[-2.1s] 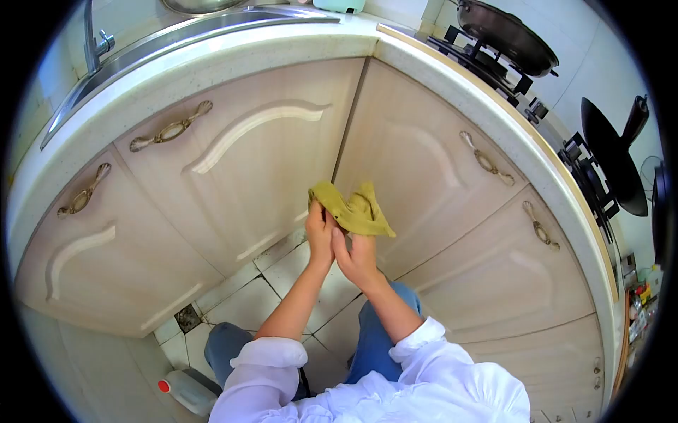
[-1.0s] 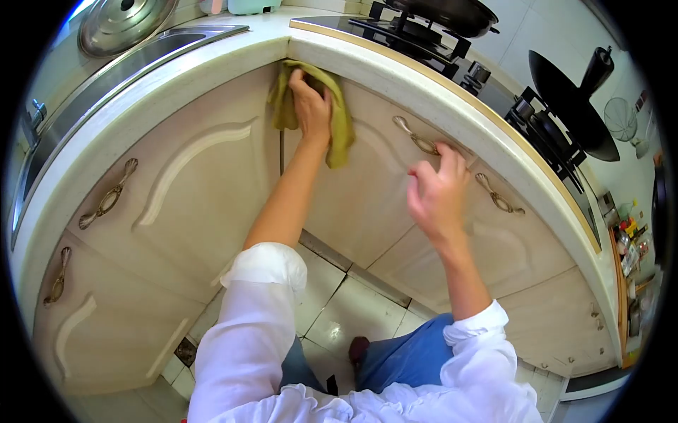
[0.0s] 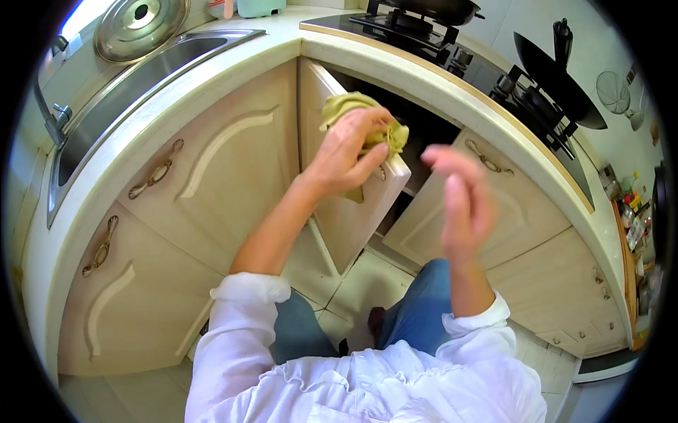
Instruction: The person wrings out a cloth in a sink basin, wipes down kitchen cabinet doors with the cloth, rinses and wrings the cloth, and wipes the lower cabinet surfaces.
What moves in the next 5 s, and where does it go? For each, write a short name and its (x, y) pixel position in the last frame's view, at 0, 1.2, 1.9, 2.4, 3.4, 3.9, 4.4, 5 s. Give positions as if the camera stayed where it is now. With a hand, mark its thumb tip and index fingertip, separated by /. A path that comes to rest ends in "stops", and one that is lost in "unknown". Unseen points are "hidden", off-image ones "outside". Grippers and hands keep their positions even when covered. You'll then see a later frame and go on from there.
yellow-green cloth: (362, 122) (361, 153) (326, 81) (314, 75) (304, 69) stops
beige cabinet door with metal handle: (344, 190) (324, 151) (352, 167) (340, 165) (306, 168) (308, 166) (309, 164) (314, 166)
left hand: (380, 144)/(385, 115) (362, 158)/(330, 115) (317, 91)/(308, 63) (304, 83)/(296, 65) (297, 70)/(298, 57) (290, 78)/(291, 64) (293, 82)/(292, 68) (294, 84)/(300, 63)
right hand: (435, 177)/(430, 154) (365, 107)/(357, 108) (327, 66)/(330, 62) (324, 70)/(331, 64) (313, 68)/(305, 57) (316, 73)/(304, 61) (319, 65)/(313, 60) (317, 62)/(312, 59)

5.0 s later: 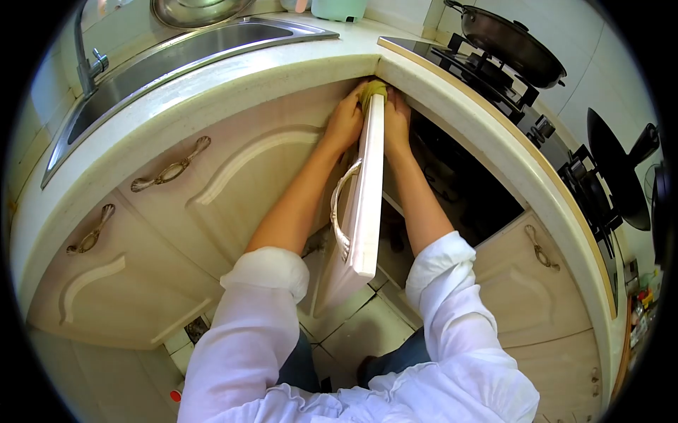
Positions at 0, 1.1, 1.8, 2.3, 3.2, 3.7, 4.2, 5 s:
yellow-green cloth: (374, 91) (373, 95) (368, 144) (362, 220) (326, 343) (320, 269) (371, 255) (524, 245)
beige cabinet door with metal handle: (355, 206) (354, 214) (347, 233) (342, 254) (308, 251) (308, 251) (416, 205) (412, 211)
left hand: (357, 106)/(369, 83) (354, 118)/(367, 107) (344, 178)/(351, 147) (299, 241)/(336, 221) (337, 362)/(338, 332) (311, 258)/(310, 231) (356, 233)/(367, 212) (475, 209)/(491, 188)
right hand: (389, 88)/(383, 83) (386, 100)/(378, 97) (387, 173)/(377, 152) (369, 264)/(376, 239) (320, 357)/(336, 349) (397, 271)/(375, 236) (504, 248)/(502, 237) (525, 257)/(534, 240)

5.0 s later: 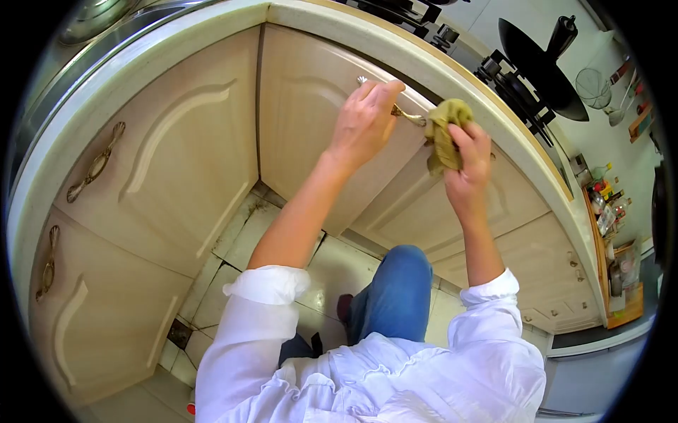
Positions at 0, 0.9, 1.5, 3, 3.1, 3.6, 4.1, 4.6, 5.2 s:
yellow-green cloth: (446, 131) (407, 128) (395, 114) (391, 120) (373, 110) (316, 192) (351, 178) (393, 136) (398, 146)
beige cabinet door with metal handle: (328, 132) (307, 132) (307, 132) (329, 121) stops
left hand: (388, 112)/(397, 87) (382, 124)/(366, 94) (374, 122)/(360, 98) (313, 211)/(317, 200) (316, 209)/(321, 199) (324, 217)/(308, 199) (300, 194)/(299, 180) (403, 127)/(390, 106) (409, 138)/(413, 130)
right hand: (451, 144)/(455, 124) (417, 118)/(403, 105) (405, 115)/(395, 102) (377, 142)/(383, 118) (358, 129)/(359, 105) (304, 217)/(302, 219) (387, 164)/(390, 168) (432, 162)/(429, 162) (433, 188)/(432, 187)

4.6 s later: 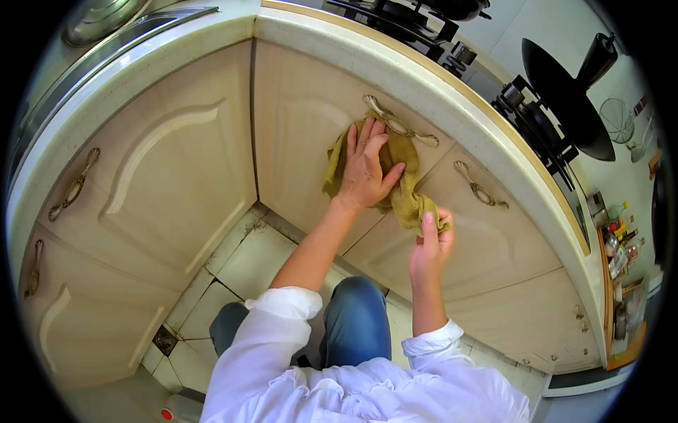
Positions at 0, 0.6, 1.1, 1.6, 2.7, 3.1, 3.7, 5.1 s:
yellow-green cloth: (387, 174) (394, 184) (419, 181) (410, 167) (360, 114) (330, 123) (292, 84) (283, 131)
left hand: (401, 163)/(386, 138) (409, 176)/(413, 168) (427, 188)/(434, 172) (424, 189)/(419, 155) (365, 132)/(352, 122) (372, 138)/(353, 99) (335, 111)/(330, 87) (306, 139)/(291, 120)
right hand: (430, 209)/(427, 208) (431, 235)/(430, 234) (421, 201)/(445, 180) (385, 178)/(415, 153) (364, 121)/(373, 113) (372, 137)/(373, 101) (322, 140)/(307, 103) (294, 153)/(282, 129)

